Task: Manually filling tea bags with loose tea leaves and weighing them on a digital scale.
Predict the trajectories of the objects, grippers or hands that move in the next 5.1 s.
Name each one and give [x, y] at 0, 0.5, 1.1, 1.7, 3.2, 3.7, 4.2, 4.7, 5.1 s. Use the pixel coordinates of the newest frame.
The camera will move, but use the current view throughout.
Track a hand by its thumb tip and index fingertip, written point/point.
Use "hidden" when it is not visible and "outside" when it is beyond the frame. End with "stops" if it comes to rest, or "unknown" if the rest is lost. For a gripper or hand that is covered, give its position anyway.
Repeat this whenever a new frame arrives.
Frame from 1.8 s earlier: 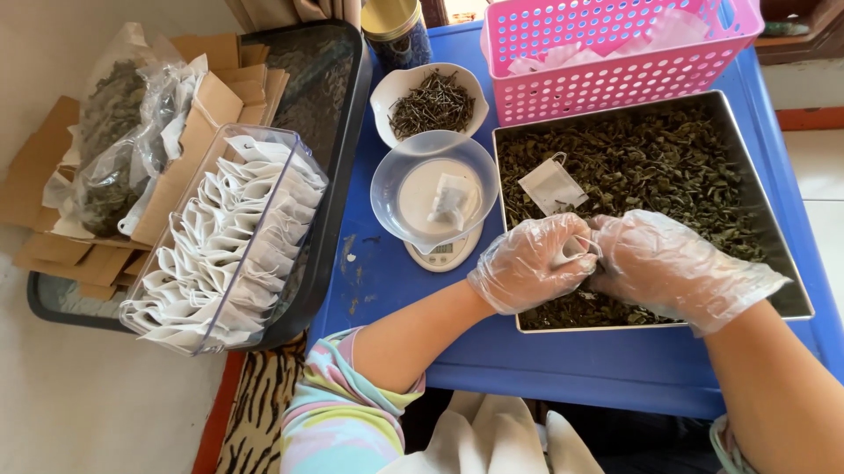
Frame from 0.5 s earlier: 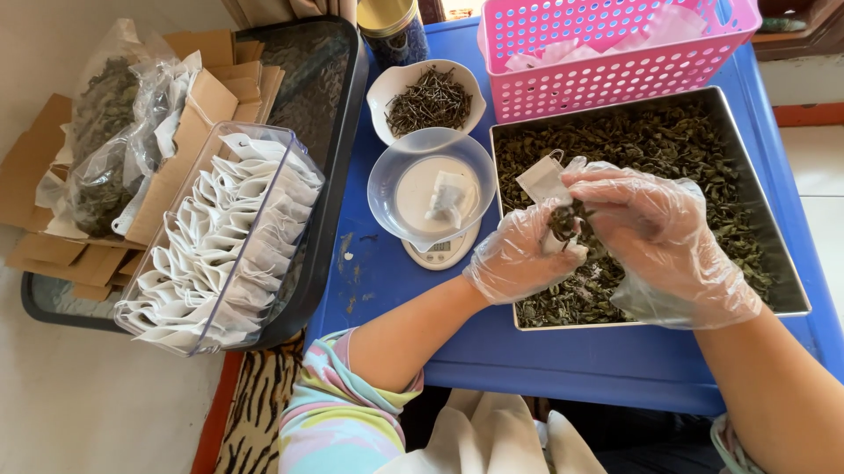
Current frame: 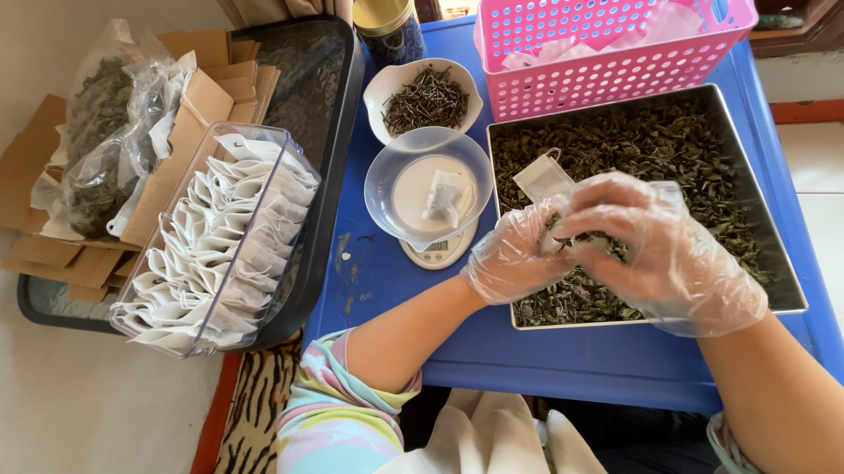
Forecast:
white tea bag: [557, 240] [565, 233] [549, 241] [553, 222] [548, 205] [560, 203] [550, 224] [552, 224] [542, 224]
left hand: [572, 257]/[575, 242] [573, 255]/[573, 238] [573, 247]/[575, 218] [567, 233]/[566, 213] [551, 210]/[550, 211] [545, 211]/[548, 202] [562, 241]/[574, 180] [570, 231]/[565, 227] [559, 227]/[549, 230]
right hand: [572, 241]/[558, 232] [582, 218]/[577, 216] [539, 261]/[546, 234] [571, 207]/[577, 237] [560, 235]/[543, 211] [581, 194]/[566, 185] [573, 210]/[566, 226] [586, 207]/[566, 208] [563, 268]/[559, 250]

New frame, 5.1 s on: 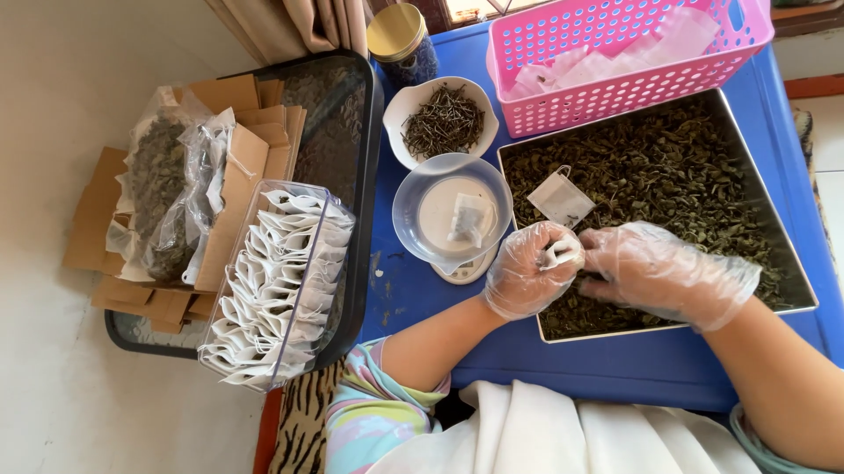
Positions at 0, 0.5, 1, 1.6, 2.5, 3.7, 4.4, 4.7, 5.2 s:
pinch of dried tea leaves: hidden hidden hidden hidden hidden [602, 244] [577, 257] [580, 254] hidden
right hand: [583, 282]/[578, 265] [607, 250]/[599, 236] [608, 261]/[596, 253] [629, 218]/[623, 199] [656, 202]/[643, 181] [610, 255]/[604, 237] [600, 257]/[577, 251] [597, 253]/[591, 253] [593, 270]/[572, 253]

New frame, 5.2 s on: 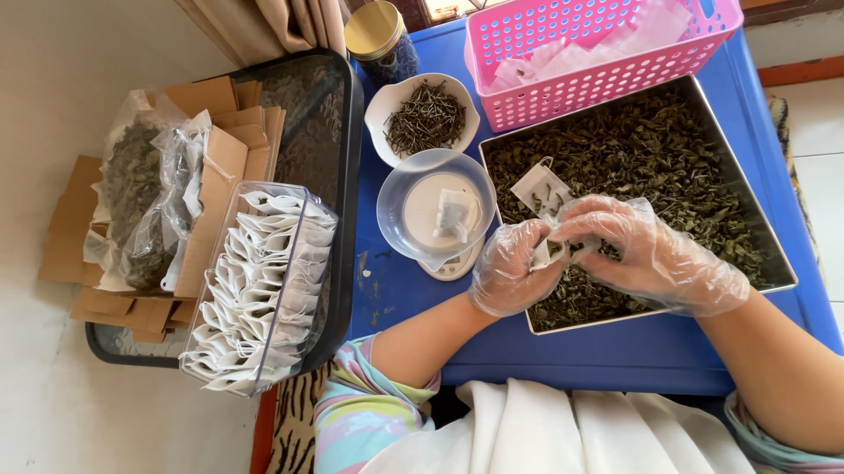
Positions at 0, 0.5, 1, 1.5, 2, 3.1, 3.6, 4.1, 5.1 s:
white tea bag: [547, 252] [550, 261] [548, 261] [558, 237] [556, 238] [564, 246] [561, 247] [554, 243] [556, 239]
left hand: [568, 251]/[564, 243] [553, 251]/[591, 232] [537, 245]/[562, 229] [547, 233]/[551, 230] [536, 232]/[538, 228] [544, 239]/[546, 231] [542, 240]/[545, 234] [534, 231]/[536, 232] [550, 231]/[546, 236]
right hand: [575, 253]/[554, 237] [561, 258]/[551, 247] [552, 289]/[540, 250] [573, 231]/[572, 219] [582, 234]/[573, 225] [583, 233]/[580, 227] [570, 240]/[569, 226] [569, 242]/[560, 224] [575, 227]/[565, 230]

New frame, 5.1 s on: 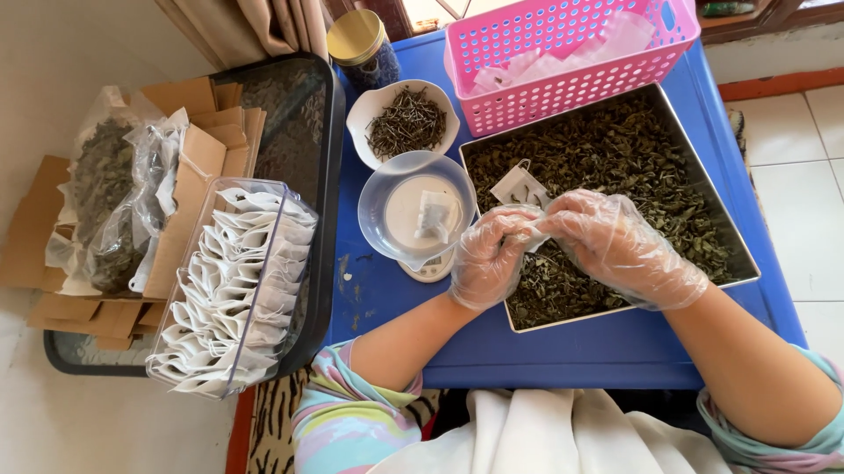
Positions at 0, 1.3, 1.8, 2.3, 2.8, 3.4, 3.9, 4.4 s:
pinch of dried tea leaves: hidden hidden hidden hidden [586, 210] [560, 232] stops
left hand: [528, 225]/[524, 232] [541, 245]/[542, 225] [545, 250]/[539, 228] [545, 255]/[541, 230] [547, 255]/[544, 237] [547, 252]/[534, 252] [547, 250]/[530, 258] [548, 251]/[538, 248]
right hand: [553, 221]/[543, 226] [618, 182]/[636, 185] [593, 209]/[587, 210] [583, 226]/[578, 209] [592, 214]/[586, 198] [570, 234]/[571, 225] [568, 224]/[567, 226] [586, 238]/[571, 250]

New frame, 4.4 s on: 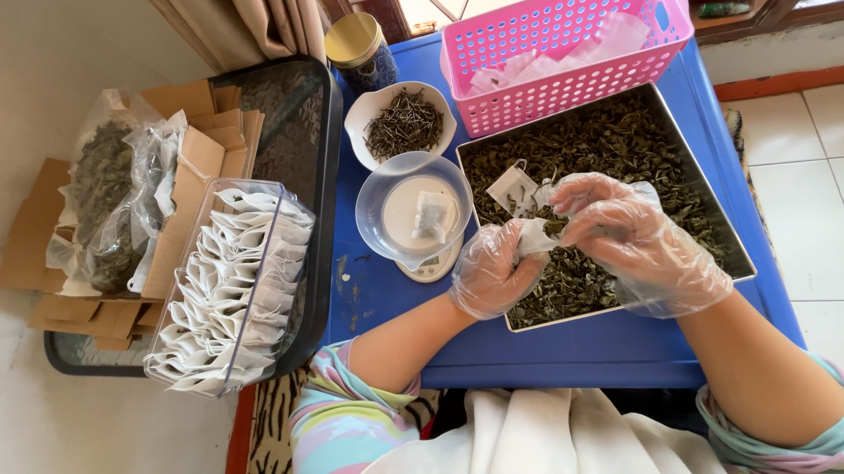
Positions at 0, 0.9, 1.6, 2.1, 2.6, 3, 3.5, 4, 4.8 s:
left hand: [542, 250]/[533, 247] [540, 247]/[536, 251] [538, 248]/[538, 248] [545, 246]/[544, 240] [518, 233]/[521, 230] [520, 228]/[520, 234] [531, 233]/[532, 245] [528, 231]/[529, 237] [521, 231]/[525, 234]
right hand: [578, 236]/[563, 248] [561, 239]/[551, 227] [563, 226]/[558, 208] [542, 242]/[537, 238] [549, 229]/[538, 218] [556, 234]/[538, 228] [554, 234]/[551, 222] [544, 226]/[552, 222] [557, 227]/[549, 221]

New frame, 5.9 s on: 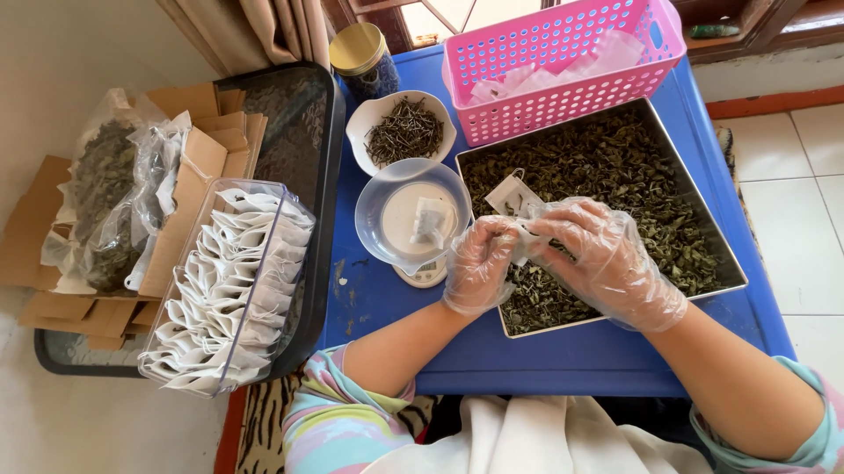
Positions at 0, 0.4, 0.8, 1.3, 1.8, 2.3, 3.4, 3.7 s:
metal tray of tea leaves: [591, 213] [591, 213] [591, 213] [591, 213] [591, 213] [597, 219] [594, 232] [594, 232]
left hand: [507, 229]/[510, 231] [507, 228]/[510, 233] [527, 243]/[530, 243] [508, 235]/[516, 238] [525, 249]/[522, 229] [535, 251]/[529, 229] [531, 256]/[524, 229] [530, 260]/[522, 231]
right hand: [525, 244]/[530, 230] [525, 255]/[523, 241] [523, 257]/[520, 243] [540, 242]/[533, 235] [550, 254]/[548, 224] [521, 284]/[542, 264] [575, 232]/[568, 225] [546, 223]/[539, 222]

